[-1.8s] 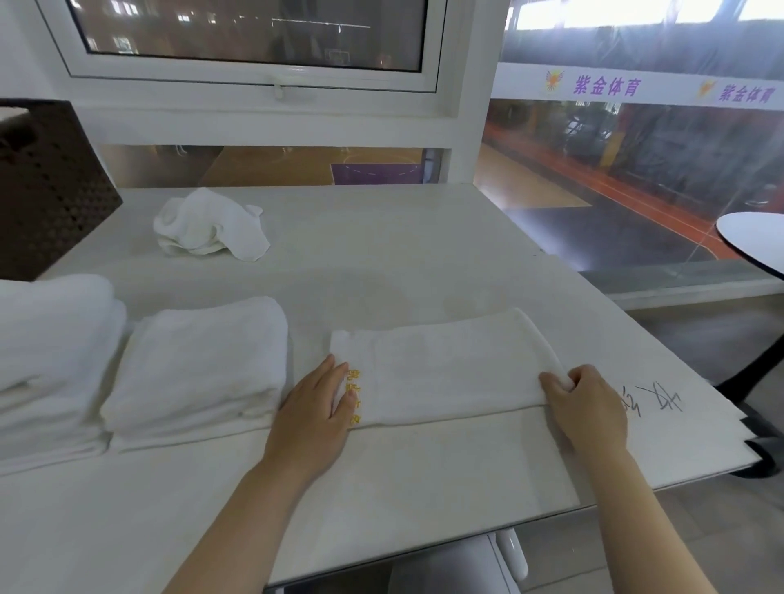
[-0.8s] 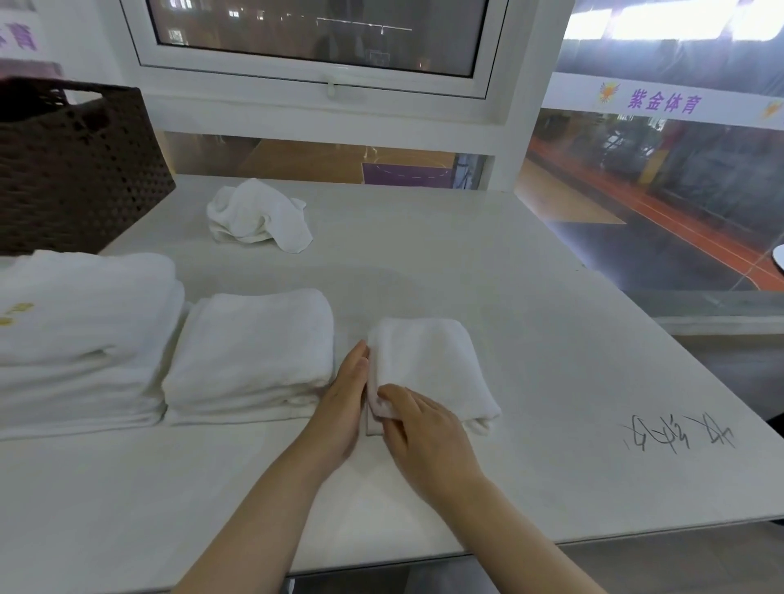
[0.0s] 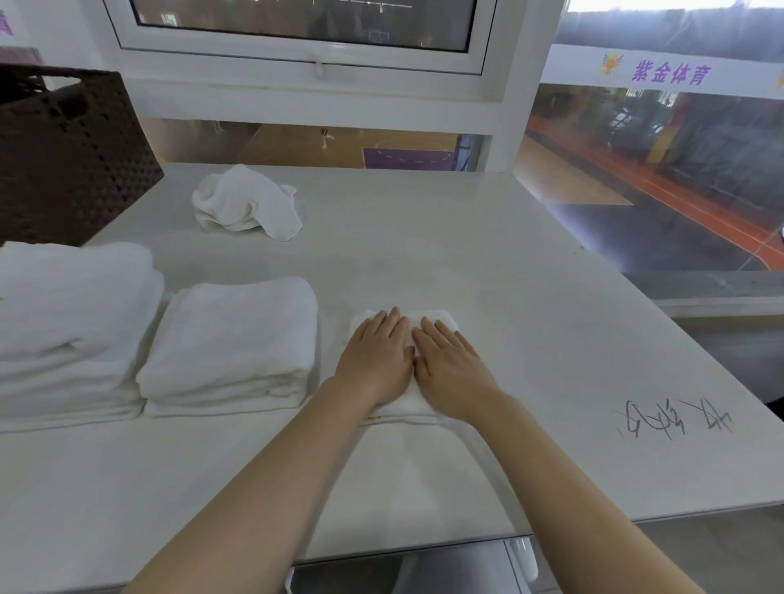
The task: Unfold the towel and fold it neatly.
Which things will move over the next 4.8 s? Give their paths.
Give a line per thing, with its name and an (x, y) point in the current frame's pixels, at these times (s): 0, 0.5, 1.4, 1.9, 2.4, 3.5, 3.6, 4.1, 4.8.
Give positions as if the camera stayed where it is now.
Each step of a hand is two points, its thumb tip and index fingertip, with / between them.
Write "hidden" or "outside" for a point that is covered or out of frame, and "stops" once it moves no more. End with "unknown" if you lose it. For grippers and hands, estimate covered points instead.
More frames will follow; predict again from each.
white towel with yellow embroidery: (408, 365) (407, 366) (404, 378) (408, 406) (420, 410) (230, 305) (231, 309) (240, 316) (252, 314)
left hand: (407, 340)/(403, 311) (401, 344)/(404, 314) (371, 402)/(362, 396) (382, 428)/(363, 398) (380, 424)/(397, 387) (183, 332)/(204, 297) (184, 336)/(204, 308) (232, 304)/(242, 277) (238, 300)/(243, 277)
right hand: (416, 352)/(417, 323) (420, 358)/(418, 330) (451, 390)/(450, 389) (454, 411)/(443, 395) (451, 421)/(443, 384) (265, 303)/(265, 273) (265, 308)/(267, 279) (261, 314)/(260, 277) (297, 303)/(295, 281)

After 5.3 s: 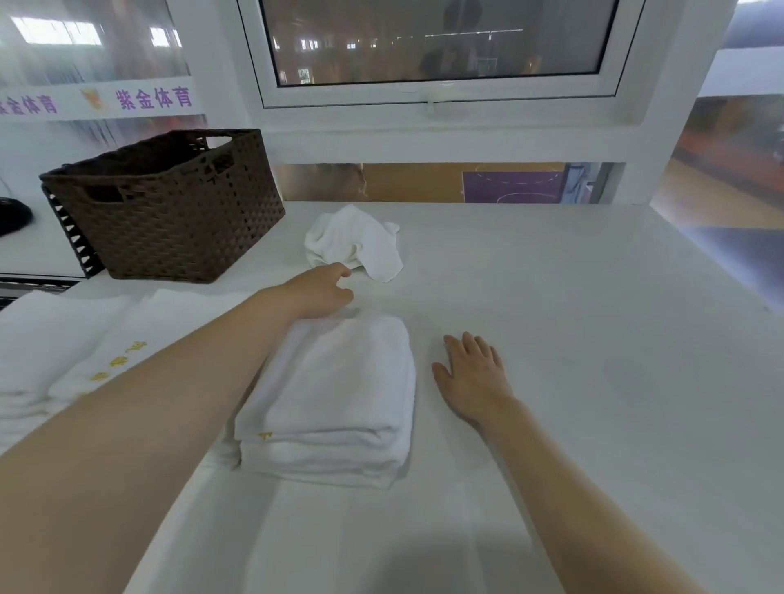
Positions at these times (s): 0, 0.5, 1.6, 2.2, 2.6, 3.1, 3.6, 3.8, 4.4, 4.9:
white towel with yellow embroidery: (353, 240) (353, 240) (432, 261) (509, 323) (535, 371) (547, 391) (524, 394) (523, 385) (595, 426) (615, 445)
left hand: (350, 292)/(349, 270) (371, 292)/(373, 259) (502, 278)/(499, 293) (564, 402)/(565, 399) (541, 447)/(493, 405) (557, 477)/(536, 435) (624, 559)/(557, 532) (583, 531)/(558, 526) (494, 468)/(513, 454) (620, 494)/(610, 471)
right hand: (438, 361)/(450, 336) (439, 334)/(443, 317) (505, 323)/(528, 278) (621, 426)/(616, 412) (651, 534)/(634, 513) (628, 534)/(594, 528) (515, 379)/(467, 355) (511, 365)/(496, 358) (657, 422)/(643, 404) (651, 480)/(634, 448)

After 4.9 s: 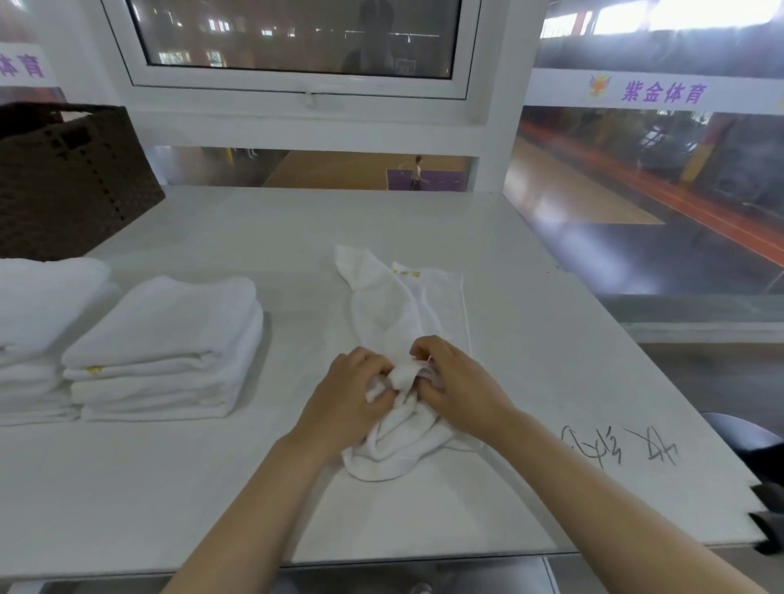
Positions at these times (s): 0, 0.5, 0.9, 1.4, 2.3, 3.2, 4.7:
white towel with yellow embroidery: (404, 358) (404, 363) (409, 362) (408, 362) (392, 390) (371, 393) (373, 330)
left hand: (399, 389)/(397, 376) (383, 390)/(379, 385) (384, 389)/(379, 383) (383, 385)/(378, 379) (336, 365)/(336, 356) (339, 362)/(343, 353) (234, 150)/(239, 159)
right hand: (422, 377)/(413, 356) (475, 338)/(455, 330) (449, 288)/(460, 273) (453, 284)/(458, 274) (375, 301)/(376, 315) (363, 364)/(348, 357) (595, 284)/(558, 269)

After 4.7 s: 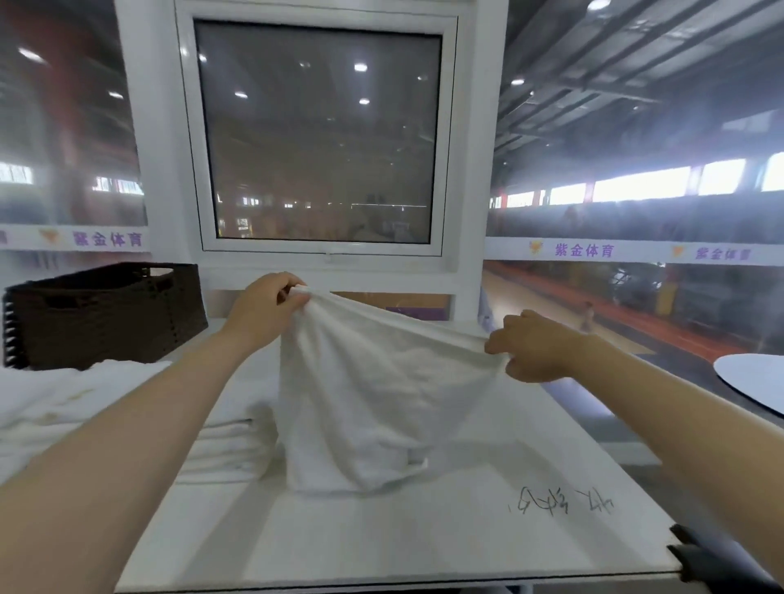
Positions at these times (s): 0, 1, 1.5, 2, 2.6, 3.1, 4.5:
white towel with yellow embroidery: (374, 389) (389, 356) (395, 395) (393, 443) (394, 415) (395, 444) (393, 457)
left hand: (305, 289)/(306, 293) (277, 264)/(270, 273) (263, 264)/(279, 267) (305, 352)/(307, 354) (316, 349)/(320, 350) (294, 461)/(309, 445) (384, 443)/(382, 421)
right hand: (504, 358)/(486, 352) (494, 266)/(505, 277) (500, 234)/(495, 237) (483, 349)/(475, 339) (481, 347)/(478, 349) (485, 461)/(482, 455) (389, 441)/(391, 419)

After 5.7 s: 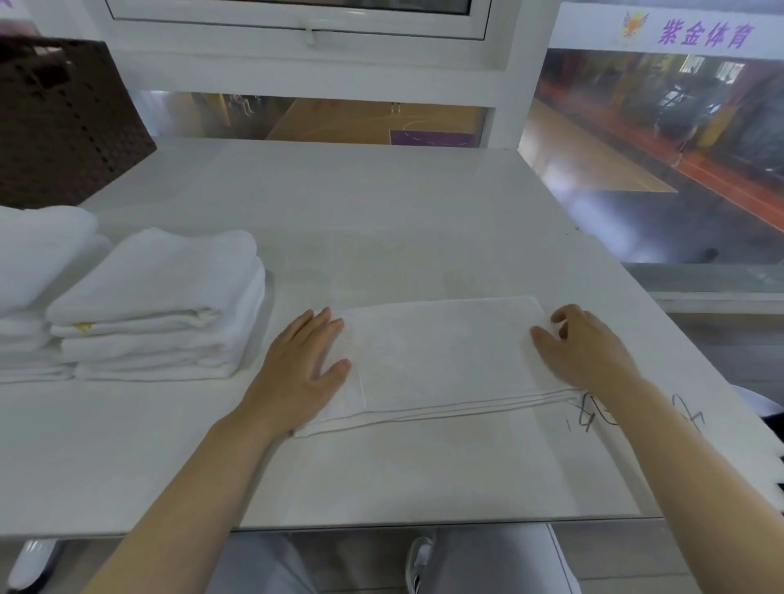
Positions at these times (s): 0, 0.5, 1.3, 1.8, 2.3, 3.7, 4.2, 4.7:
white towel with yellow embroidery: (441, 360) (439, 356) (362, 359) (361, 362) (366, 359) (366, 374) (354, 332) (242, 154)
left hand: (348, 358)/(341, 316) (333, 353)/(331, 311) (277, 310)/(308, 304) (288, 324)/(299, 288) (349, 347)/(342, 307) (315, 322)/(317, 306) (294, 324)/(293, 299) (90, 167)/(96, 136)
right hand: (538, 328)/(554, 321) (527, 318)/(550, 327) (293, 357)/(296, 363) (369, 332)/(364, 305) (360, 347)/(384, 300) (396, 332)/(400, 315) (381, 324)/(398, 296) (263, 187)/(252, 166)

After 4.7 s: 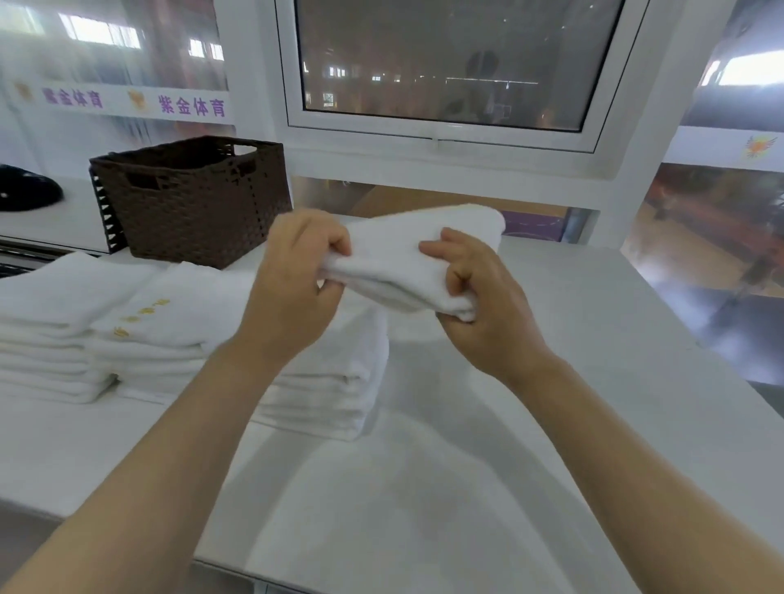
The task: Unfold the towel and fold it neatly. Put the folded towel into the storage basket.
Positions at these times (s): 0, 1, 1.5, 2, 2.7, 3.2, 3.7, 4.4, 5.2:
white towel with yellow embroidery: (410, 257) (328, 332) stops
dark brown woven storage basket: (196, 200) (196, 200) (196, 200) (196, 200) (196, 200) (212, 188) (294, 195) (421, 232) (599, 294)
left hand: (321, 266)/(337, 249) (240, 374)/(289, 334) (327, 322)/(328, 305) (321, 276)/(319, 269) (189, 196)/(168, 160) (213, 186)/(213, 187) (285, 191)/(285, 195) (420, 222)/(415, 233) (665, 345)/(638, 349)
right hand: (440, 293)/(451, 285) (367, 382)/(328, 346) (332, 330)/(344, 303) (335, 283)/(338, 274) (259, 205)/(264, 202) (244, 181)/(243, 166) (288, 191)/(310, 191) (510, 238)/(512, 242) outside

